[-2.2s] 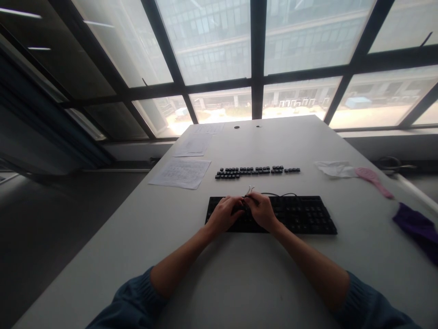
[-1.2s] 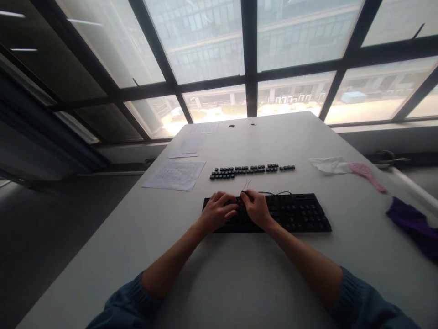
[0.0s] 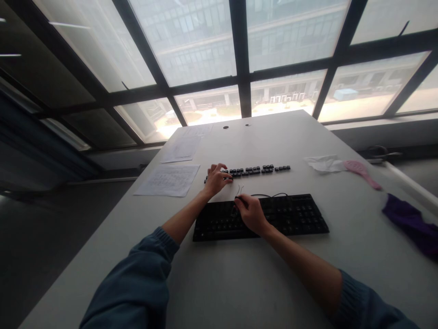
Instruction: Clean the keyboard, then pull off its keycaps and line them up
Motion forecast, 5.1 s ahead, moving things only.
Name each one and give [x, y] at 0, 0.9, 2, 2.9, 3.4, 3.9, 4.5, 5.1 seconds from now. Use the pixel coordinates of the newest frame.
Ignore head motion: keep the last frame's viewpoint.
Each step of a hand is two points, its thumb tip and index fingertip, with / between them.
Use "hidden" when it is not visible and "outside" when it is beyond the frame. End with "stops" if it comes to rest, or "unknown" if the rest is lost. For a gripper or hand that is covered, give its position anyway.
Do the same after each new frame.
wire keycap puller: [238, 196] [239, 195] [234, 204] [243, 199] [245, 195] [245, 193] [244, 193] [250, 191]
black keycap: hidden hidden [231, 210] [239, 207] [241, 205] [233, 179] stops
left hand: [231, 181]/[232, 178] [230, 180]/[231, 174] [227, 211]/[231, 208] [239, 214]/[239, 209] [240, 216]/[242, 213] [234, 182]/[235, 180] [236, 180]/[236, 177] [230, 183]/[231, 182]
right hand: [235, 200]/[238, 208] [235, 200]/[236, 207] [233, 209]/[234, 214] [240, 203]/[240, 209] [243, 197]/[242, 203] [243, 196]/[242, 201] [242, 197]/[242, 203] [246, 194]/[245, 198]

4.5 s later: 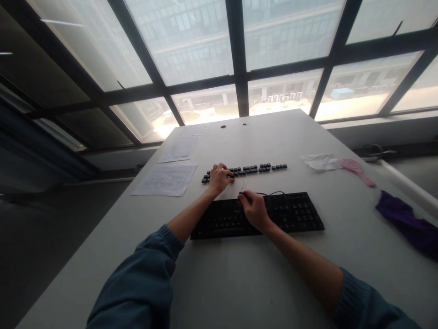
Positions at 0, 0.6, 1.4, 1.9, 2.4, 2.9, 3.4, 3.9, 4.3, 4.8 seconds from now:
wire keycap puller: [242, 192] [247, 190] [236, 201] [238, 202] [242, 199] [246, 195] [247, 192] stops
black keycap: hidden hidden hidden hidden [239, 207] [242, 204] [242, 203] [233, 179] stops
left hand: [233, 179]/[233, 176] [227, 182]/[229, 181] [232, 208]/[235, 207] [241, 215]/[239, 213] [241, 213]/[239, 211] [241, 212]/[241, 207] [240, 212]/[242, 209] [235, 182]/[235, 179] [237, 178]/[237, 176] [233, 176]/[233, 173]
right hand: [239, 195]/[239, 202] [244, 192]/[242, 197] [237, 205]/[238, 210] [237, 206]/[238, 211] [240, 204]/[240, 208] [244, 198]/[244, 202] [244, 195]/[245, 201] [244, 195]/[244, 200] stops

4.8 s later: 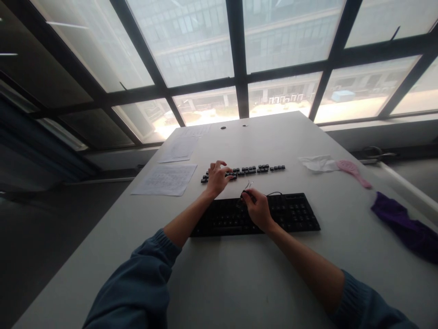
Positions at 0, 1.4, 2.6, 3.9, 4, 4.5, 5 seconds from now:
wire keycap puller: [245, 190] [241, 199] [249, 194] [252, 190] [251, 191] [251, 191] [256, 188]
black keycap: hidden [240, 207] [244, 203] [240, 176] [240, 174] [238, 175] [238, 178]
left hand: [232, 177]/[232, 173] [241, 213]/[243, 209] [244, 211]/[243, 206] [241, 178]/[240, 178] [242, 177]/[241, 178] [240, 178]/[240, 179] [234, 178]/[234, 179]
right hand: [243, 194]/[242, 197] [240, 205]/[241, 208] [247, 197]/[247, 201] [249, 194]/[249, 199] [249, 194]/[249, 199] [248, 194]/[248, 198] [252, 191]/[251, 194]

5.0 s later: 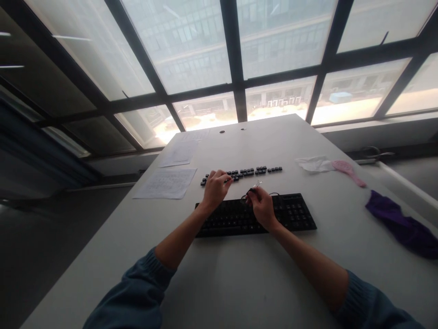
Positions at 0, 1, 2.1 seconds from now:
wire keycap puller: [253, 189] [245, 199] [253, 193]
left hand: [232, 180]/[232, 181] [242, 209]/[244, 207] [248, 211]/[248, 207]
right hand: [249, 192]/[249, 195] [245, 204]/[243, 206] [250, 198]/[251, 201]

